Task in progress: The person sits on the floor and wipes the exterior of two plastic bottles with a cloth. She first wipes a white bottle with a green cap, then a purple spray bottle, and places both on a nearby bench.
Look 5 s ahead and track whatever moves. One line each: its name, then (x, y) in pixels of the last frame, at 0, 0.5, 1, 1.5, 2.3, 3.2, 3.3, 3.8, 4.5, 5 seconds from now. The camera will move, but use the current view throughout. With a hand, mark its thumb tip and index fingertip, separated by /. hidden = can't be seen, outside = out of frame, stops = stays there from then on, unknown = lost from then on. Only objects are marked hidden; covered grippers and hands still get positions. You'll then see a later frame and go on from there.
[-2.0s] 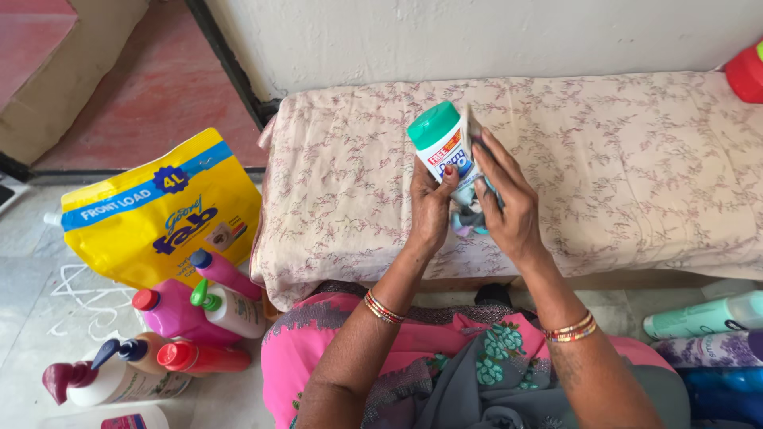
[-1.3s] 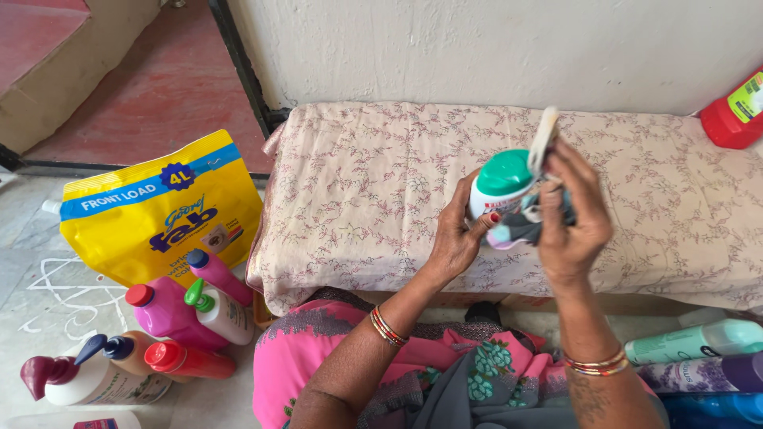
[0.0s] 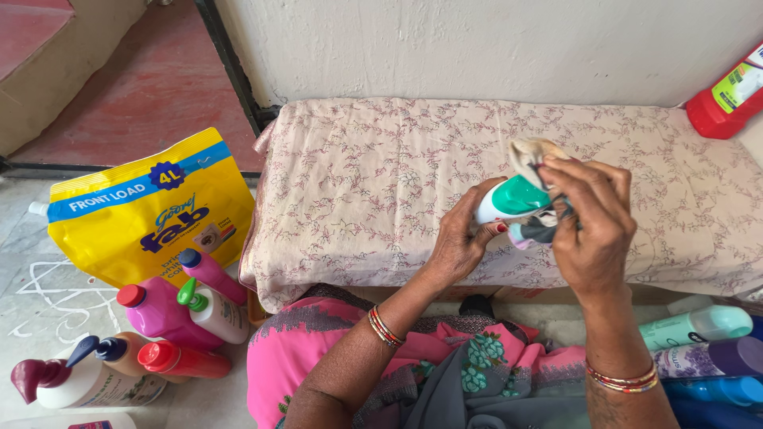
white powder bottle with green cap: (505, 205) (503, 199) (482, 192) (476, 192) (484, 200) (476, 197) (459, 178) (468, 194) (455, 189) (450, 198)
multicoloured wiping cloth: (540, 193) (541, 202) (498, 204) (499, 192) (523, 200) (485, 208) (476, 200) (484, 210) (474, 216) (490, 252)
left hand: (507, 227)/(496, 186) (503, 222)/(496, 180) (488, 205)/(470, 163) (483, 210)/(462, 163) (485, 216)/(471, 163) (489, 225)/(467, 165) (483, 215)/(465, 163) (478, 218)/(467, 172) (465, 208)/(455, 169) (425, 176)/(416, 158)
right hand: (563, 192)/(545, 165) (557, 177)/(553, 156) (503, 205)/(527, 168) (493, 216)/(505, 183) (537, 178)/(528, 153) (504, 202)/(505, 170) (486, 216)/(481, 187) (502, 194)/(495, 182) (475, 218)/(476, 193) (493, 252)/(498, 236)

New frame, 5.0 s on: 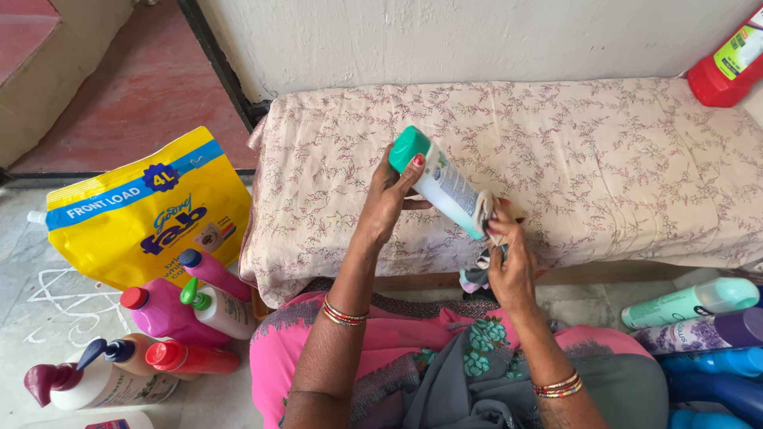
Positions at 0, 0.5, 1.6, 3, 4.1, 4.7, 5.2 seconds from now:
multicoloured wiping cloth: (486, 236) (493, 237) (488, 225) (447, 200) (434, 199) (436, 221) (477, 220)
left hand: (415, 162)/(407, 144) (422, 170)/(411, 154) (421, 167)/(410, 148) (406, 177)/(397, 140) stops
right hand: (489, 237)/(494, 220) (513, 235)/(507, 200) (500, 202)/(495, 177) (447, 179)/(438, 143) (438, 179)/(426, 147) (453, 215)/(439, 183) (501, 206)/(501, 171)

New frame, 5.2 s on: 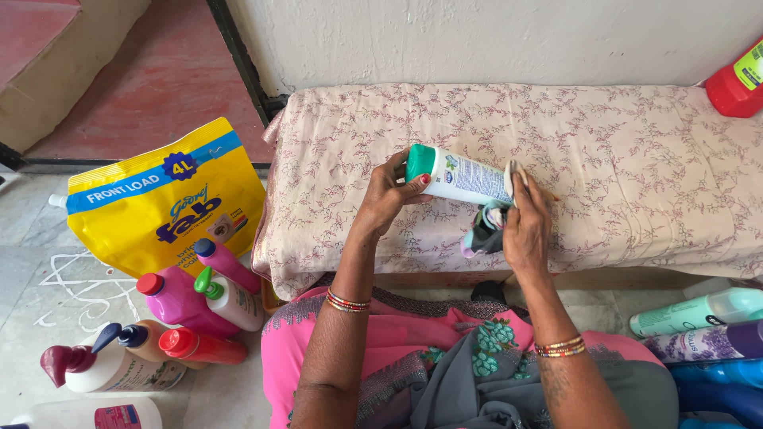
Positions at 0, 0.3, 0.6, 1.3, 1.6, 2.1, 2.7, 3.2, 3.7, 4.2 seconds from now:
multicoloured wiping cloth: (492, 220) (475, 210) (439, 200) (491, 218) (486, 213) (437, 201) (493, 209) (460, 204) (437, 200) (493, 211)
right hand: (518, 208)/(519, 173) (487, 186)/(484, 153) (444, 188)/(436, 153) (517, 205)/(520, 170) (510, 191)/(508, 158) (454, 185)/(445, 146) (518, 189)/(516, 158) (471, 167)/(450, 142) (447, 183)/(433, 150) (516, 190)/(514, 159)

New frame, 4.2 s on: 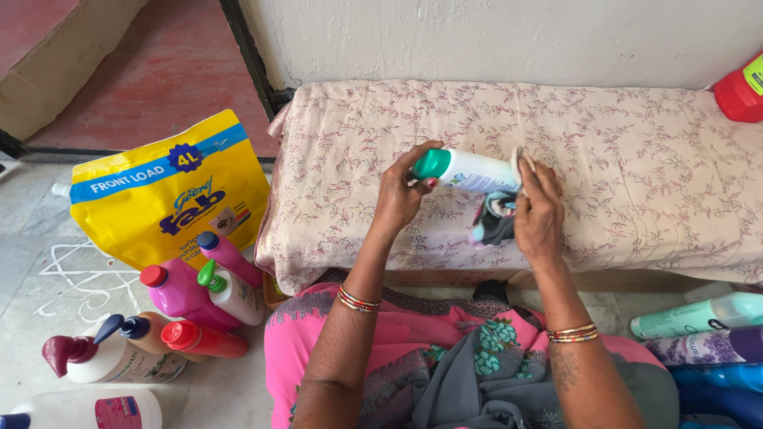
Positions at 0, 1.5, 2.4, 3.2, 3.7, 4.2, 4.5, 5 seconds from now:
multicoloured wiping cloth: (501, 210) (495, 219) (501, 226) (500, 219) (473, 210) (450, 207) (454, 211) (499, 214)
left hand: (437, 184)/(441, 140) (449, 182)/(427, 141) (451, 188)/(429, 141) (446, 186)/(427, 141) (451, 192)/(430, 138) (452, 188)/(427, 138) (447, 186)/(423, 142) (438, 190)/(425, 140)
right hand: (524, 190)/(523, 158) (510, 214)/(504, 175) (514, 198)/(501, 158) (514, 193)/(508, 165) (474, 167)/(461, 136) (451, 171)/(441, 138) (462, 197)/(454, 162) (527, 195)/(534, 163)

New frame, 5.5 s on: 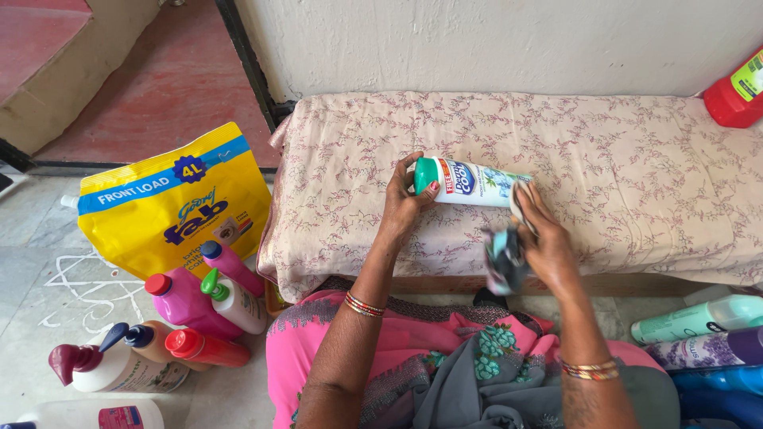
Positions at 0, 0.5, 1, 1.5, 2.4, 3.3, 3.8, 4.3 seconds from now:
multicoloured wiping cloth: (508, 245) (519, 243) (486, 232) (472, 232) (500, 230) (467, 224) (464, 224) (456, 225)
left hand: (440, 185)/(422, 152) (440, 187)/(424, 157) (443, 191)/(427, 156) (437, 189)/(422, 164) (447, 198)/(444, 154) (437, 189)/(422, 163) stops
right hand: (516, 227)/(519, 190) (529, 202)/(530, 169) (478, 180)/(469, 155) (475, 214)/(459, 182) (503, 177)/(488, 160) (478, 205)/(474, 171) (483, 208)/(488, 171) (470, 209)/(462, 174)

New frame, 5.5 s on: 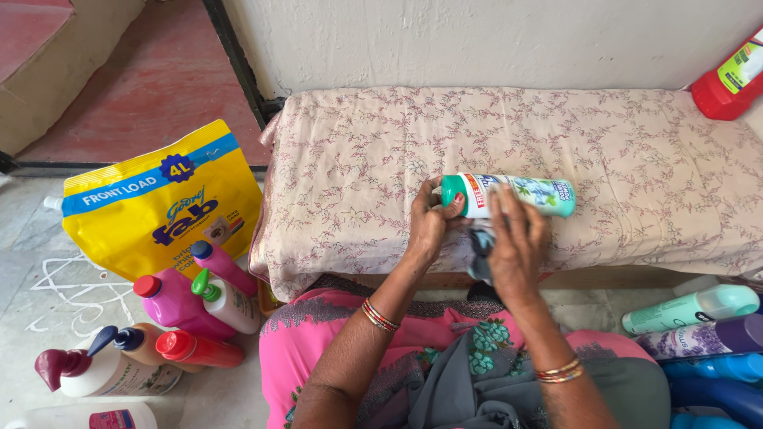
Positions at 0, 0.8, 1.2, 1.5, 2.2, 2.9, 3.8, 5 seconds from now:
white powder bottle with green cap: (508, 194) (478, 180) (488, 175) (486, 176) (489, 177) (496, 179) (489, 183) (481, 178)
multicoloured wiping cloth: (484, 241) (533, 204) (507, 210) (501, 216) (499, 218) (497, 209) (498, 228) (519, 223)
left hand: (460, 197)/(448, 179) (442, 183)/(427, 164) (438, 183)/(425, 162) (436, 182)/(428, 162) (423, 173)/(429, 162) (451, 191)/(437, 163) (450, 186)/(436, 168) (444, 195)/(446, 157)
right hand: (506, 228)/(491, 192) (490, 170)/(472, 151) (461, 193)/(441, 165) (458, 206)/(443, 177) (465, 219)/(441, 186) (461, 188)/(442, 158) (514, 209)/(514, 175) (539, 187)/(530, 157)

